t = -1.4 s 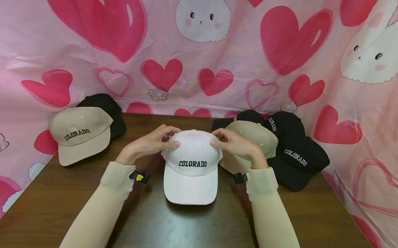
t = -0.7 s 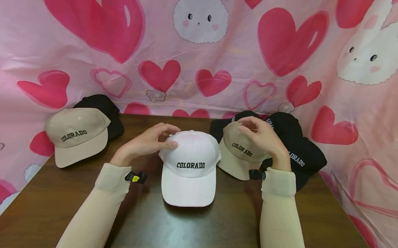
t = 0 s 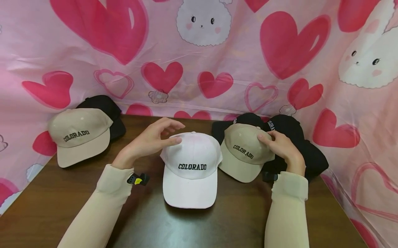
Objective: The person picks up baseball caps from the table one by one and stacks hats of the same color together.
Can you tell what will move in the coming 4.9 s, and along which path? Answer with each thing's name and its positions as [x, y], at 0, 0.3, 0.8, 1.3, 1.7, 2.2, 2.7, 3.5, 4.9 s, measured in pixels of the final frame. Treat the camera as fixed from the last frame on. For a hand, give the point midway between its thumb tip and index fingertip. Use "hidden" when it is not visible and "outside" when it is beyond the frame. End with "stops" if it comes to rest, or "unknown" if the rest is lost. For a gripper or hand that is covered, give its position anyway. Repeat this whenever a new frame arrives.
beige Colorado baseball cap: [246, 151] [247, 151] [256, 138] [256, 120] [228, 133] [203, 151] [197, 165] [162, 154] [125, 161]
left hand: [180, 135] [180, 134] [178, 131] [171, 124] [168, 120] [178, 127] [172, 139] [132, 122] [104, 132]
right hand: [264, 135] [264, 135] [271, 124] [290, 112] [256, 117] [214, 132] [205, 140] [183, 132] [139, 140]

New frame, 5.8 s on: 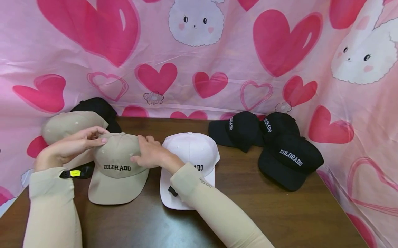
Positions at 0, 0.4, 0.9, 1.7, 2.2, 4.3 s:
beige Colorado baseball cap: [70, 128] [70, 128] [70, 128] [70, 128] [77, 139] [97, 119]
left hand: [104, 139] [104, 140] [99, 131] [71, 112] [62, 110] [54, 98]
right hand: [131, 148] [130, 152] [135, 143] [158, 130] [159, 130] [156, 128]

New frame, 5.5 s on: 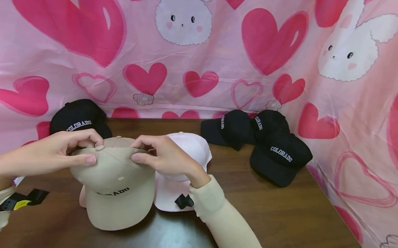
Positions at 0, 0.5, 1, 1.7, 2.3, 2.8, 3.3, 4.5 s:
beige Colorado baseball cap: [116, 183] [110, 176] [106, 169] [109, 175] [108, 176] [103, 179] [107, 181] [107, 181]
left hand: [94, 157] [78, 142] [82, 135] [94, 145] [95, 146] [87, 149] [83, 148] [140, 128]
right hand: [130, 158] [133, 145] [128, 143] [123, 156] [122, 165] [120, 170] [119, 167] [245, 113]

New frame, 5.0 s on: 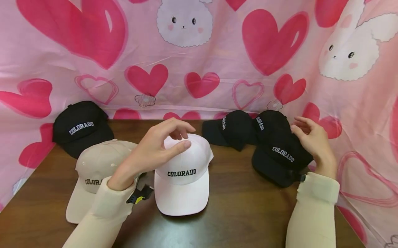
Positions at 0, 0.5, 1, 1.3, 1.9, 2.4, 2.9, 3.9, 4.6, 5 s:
black Colorado baseball cap: [282, 158] [282, 158] [280, 156] [278, 156] [279, 148] [267, 155] [259, 162] [250, 170] stops

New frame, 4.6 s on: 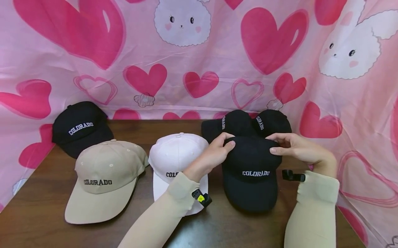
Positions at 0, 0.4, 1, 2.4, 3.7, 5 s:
black Colorado baseball cap: [251, 173] [248, 171] [247, 172] [243, 170] stops
black Colorado baseball cap: [231, 124] [231, 124] [231, 124] [231, 124] [229, 126] [236, 107]
left hand: [236, 142] [234, 142] [237, 150] [203, 121] [210, 128] [206, 125]
right hand: [271, 147] [268, 148] [265, 148] [272, 121] [249, 122] [259, 94]

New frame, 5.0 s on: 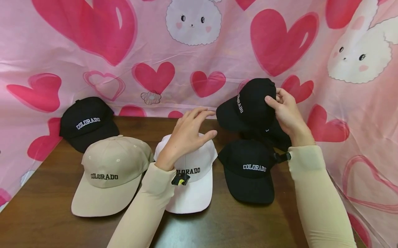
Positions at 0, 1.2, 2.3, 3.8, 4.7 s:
black Colorado baseball cap: [248, 107] [258, 161] [255, 168] [256, 169] [252, 169]
left hand: [215, 124] [236, 128] [244, 145] [241, 144] [242, 147]
right hand: [268, 95] [283, 138] [282, 142] [277, 145] [271, 147]

